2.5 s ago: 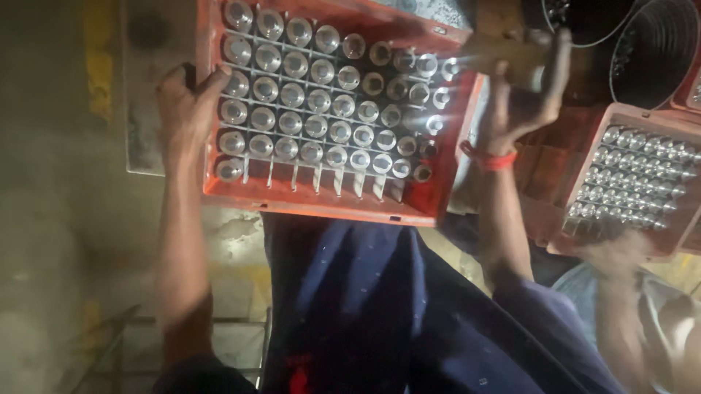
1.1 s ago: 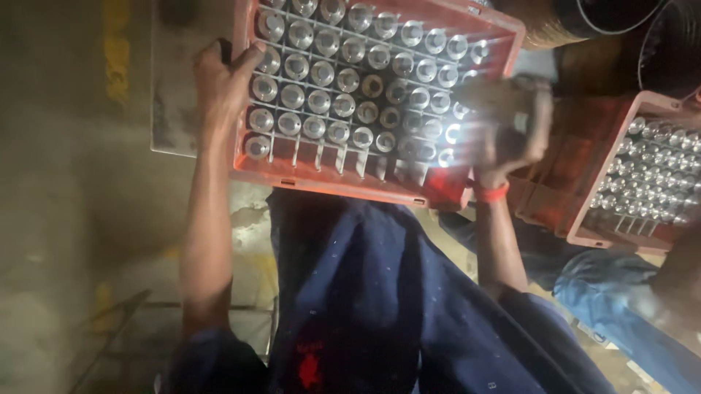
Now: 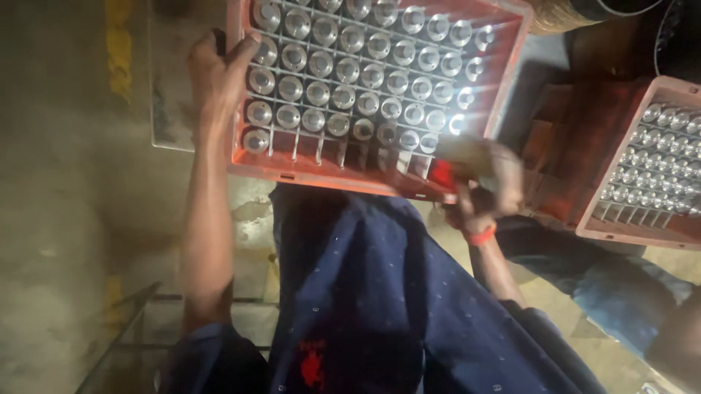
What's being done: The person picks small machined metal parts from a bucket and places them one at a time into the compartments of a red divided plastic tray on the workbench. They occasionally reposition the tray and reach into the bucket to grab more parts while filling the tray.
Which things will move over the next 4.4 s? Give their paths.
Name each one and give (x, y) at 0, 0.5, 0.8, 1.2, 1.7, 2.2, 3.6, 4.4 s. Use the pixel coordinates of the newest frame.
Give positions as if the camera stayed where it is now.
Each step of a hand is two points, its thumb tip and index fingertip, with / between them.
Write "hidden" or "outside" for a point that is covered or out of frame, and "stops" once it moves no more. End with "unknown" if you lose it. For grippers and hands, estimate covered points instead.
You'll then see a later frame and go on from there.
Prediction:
red divided plastic tray: (367, 85) (370, 86) (371, 83) (370, 81) (373, 83) (373, 82) (364, 77) (363, 69)
brown hand tool with pale handle: (476, 162) (484, 128) (466, 143) (458, 151) (415, 118) (433, 130) (451, 15) outside
left hand: (253, 40)/(240, 55) (255, 39)/(238, 50) (257, 36)/(244, 41) (259, 39)/(243, 50) (230, 108)/(192, 89) (211, 111)/(198, 94) (203, 114)/(199, 98) (208, 118)/(209, 104)
right hand: (445, 170)/(478, 156) (460, 141)/(497, 111) (444, 150)/(472, 125) (451, 159)/(477, 135) (420, 126)/(444, 100) (409, 159)/(437, 126) (411, 61)/(434, 10) (369, 23)/outside

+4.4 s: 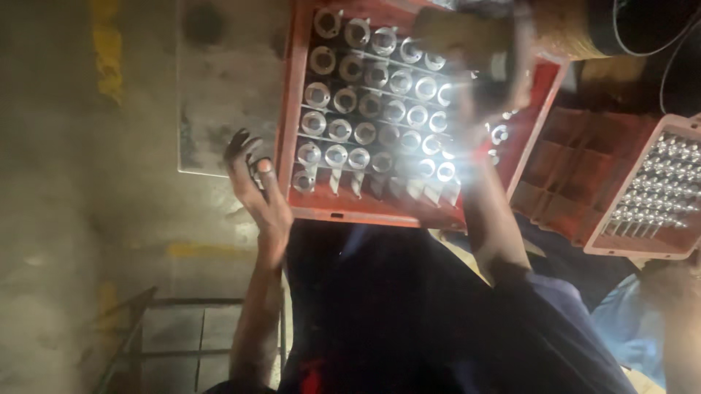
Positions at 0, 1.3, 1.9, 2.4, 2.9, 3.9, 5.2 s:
red divided plastic tray: (411, 113) (410, 119) (414, 124) (415, 129) (402, 127) (394, 122) (387, 107)
brown hand tool with pale handle: (466, 42) (437, 134) (395, 162) (410, 174) (404, 122) (389, 125) (431, 56)
left hand: (262, 160)/(256, 141) (265, 155)/(262, 135) (266, 154)/(263, 134) (270, 153)/(261, 131) (269, 157)/(265, 135) stops
right hand: (423, 74)/(444, 26) (416, 149)/(429, 122) (403, 180)/(410, 155) (397, 190)/(404, 161) (374, 146)/(389, 114) (385, 135)/(396, 113) (373, 94)/(395, 49)

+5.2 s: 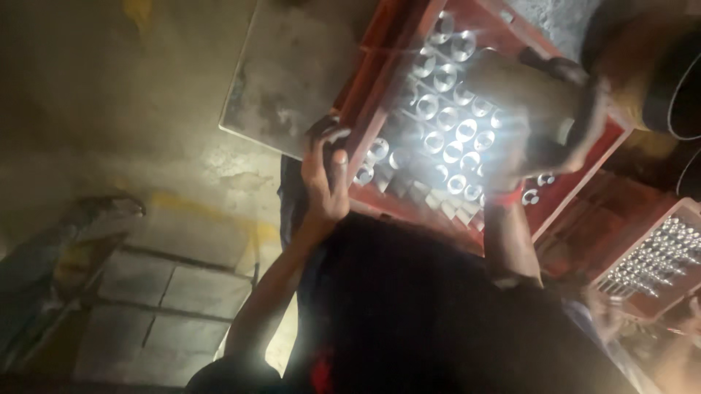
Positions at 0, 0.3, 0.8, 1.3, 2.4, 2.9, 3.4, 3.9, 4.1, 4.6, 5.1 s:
red divided plastic tray: (476, 131) (477, 118) (481, 123) (508, 137) (414, 125) (408, 128) (458, 137) (445, 157) (445, 158) (481, 174) (508, 144)
brown hand tool with pale handle: (520, 93) (504, 102) (547, 48) (498, 120) hidden hidden outside stops
left hand: (341, 148)/(344, 125) (339, 150)/(344, 129) (341, 151)/(345, 131) (338, 150)/(337, 123) (353, 63)/(310, 44) (325, 58)/(318, 47) (344, 61)/(312, 35) (318, 122)/(306, 99) (303, 115)/(295, 95) (374, 135)/(361, 114) (411, 81)/(388, 56)
right hand: (454, 112)/(493, 77) (460, 109)/(498, 74) (475, 72)/(519, 31) (472, 122)/(501, 98) unknown

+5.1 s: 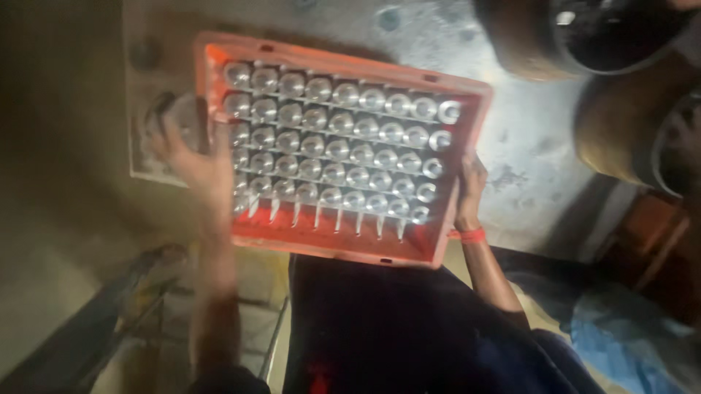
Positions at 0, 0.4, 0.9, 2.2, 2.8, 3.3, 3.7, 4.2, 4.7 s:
machined metal cylinder: (449, 112) (456, 105) (465, 95) (452, 102) stops
machined metal cylinder: hidden hidden hidden hidden hidden (437, 150) (460, 209) (432, 174) (432, 174)
machined metal cylinder: hidden hidden hidden hidden hidden (416, 146) (394, 167) (412, 153) (412, 153)
machined metal cylinder: hidden hidden hidden hidden hidden hidden (428, 185) (429, 186) (463, 210)
left hand: (232, 117)/(200, 103) (433, 110)/(426, 84) (445, 98)/(432, 80) (434, 135)/(426, 120) (413, 153)/(427, 126) (424, 155)/(416, 132) (400, 160)/(408, 146) (403, 185)/(402, 167) (401, 186)/(398, 164)
right hand: (470, 161)/(467, 156) (452, 113)/(469, 93) (466, 112)/(478, 94) (454, 136)/(468, 121) (444, 169)/(454, 137) (440, 163)/(446, 146) (481, 191)/(481, 171) (433, 209)/(447, 183) (485, 211)/(487, 194)

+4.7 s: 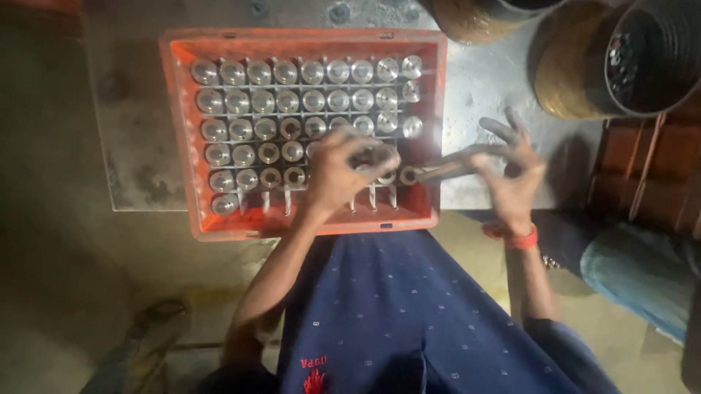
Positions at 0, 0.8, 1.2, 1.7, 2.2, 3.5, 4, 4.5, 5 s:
machined metal cylinder: (449, 167) (409, 152) stops
machined metal cylinder: (410, 175) (410, 175) (456, 196) (411, 177) hidden hidden hidden (398, 182) (398, 182)
machined metal cylinder: (337, 72) (337, 72) (337, 72) (337, 72) hidden (326, 87) (324, 77) stops
machined metal cylinder: (363, 71) (363, 71) (363, 71) (363, 71) (368, 72) (401, 110) (350, 77) stops
machined metal cylinder: (363, 100) (363, 100) (363, 100) (363, 100) (363, 100) (363, 100) (363, 100) (386, 111) (361, 101)
left hand: (385, 163)/(377, 144) (388, 190)/(377, 169) (384, 191)/(377, 173) (382, 207)/(391, 183) (338, 88)/(325, 62) (310, 68)/(330, 66) (334, 101)/(329, 86) (324, 99)/(313, 86) (331, 128)/(334, 105)
right hand: (469, 162)/(467, 147) (412, 191)/(418, 172) (472, 193)/(474, 181) (418, 211)/(414, 181) (376, 93)/(376, 70) (392, 106)/(407, 87) (378, 123)/(372, 93) (401, 96)/(403, 84) (378, 137)/(375, 109)

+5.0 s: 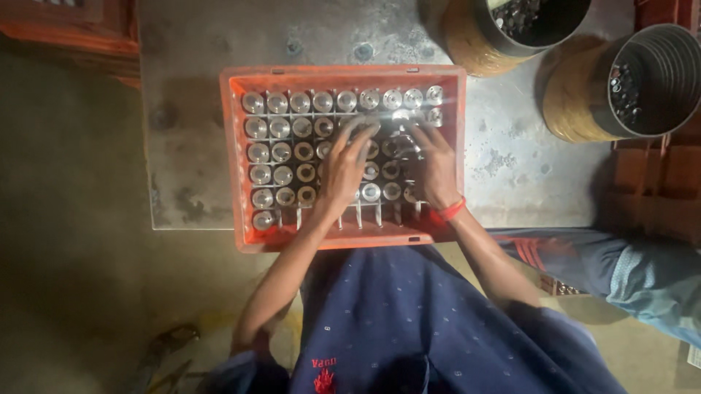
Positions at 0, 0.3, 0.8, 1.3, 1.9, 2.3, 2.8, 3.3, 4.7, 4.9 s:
machined metal cylinder: hidden (393, 148) (444, 151) (392, 147) (392, 147) (392, 147) (392, 147) (392, 147) hidden hidden
machined metal cylinder: (391, 170) (391, 170) (391, 170) (391, 170) (434, 178) (393, 171) (394, 169) (394, 169) hidden hidden
machined metal cylinder: hidden hidden (322, 99) (322, 99) (322, 99) (322, 99) (322, 99) (322, 99) (336, 106) (337, 96)
machined metal cylinder: hidden hidden (345, 99) (345, 99) (345, 99) (345, 99) (345, 99) (345, 99) (380, 112) (361, 95)
left hand: (367, 145)/(371, 124) (369, 158)/(357, 140) (354, 139)/(345, 128) (369, 172)/(368, 155) (362, 170)/(354, 157) (375, 190)/(373, 169) (377, 193)/(366, 181) (373, 196)/(370, 175) (338, 110)/(331, 99) (331, 122)/(337, 99)
right hand: (410, 152)/(409, 127) (401, 162)/(397, 148) (459, 129)/(456, 118) (411, 179)/(406, 151) (449, 165)/(442, 151) (401, 203)/(405, 168) (392, 206)/(389, 189) (410, 200)/(412, 181) (366, 125)/(376, 98) (373, 125)/(368, 102)

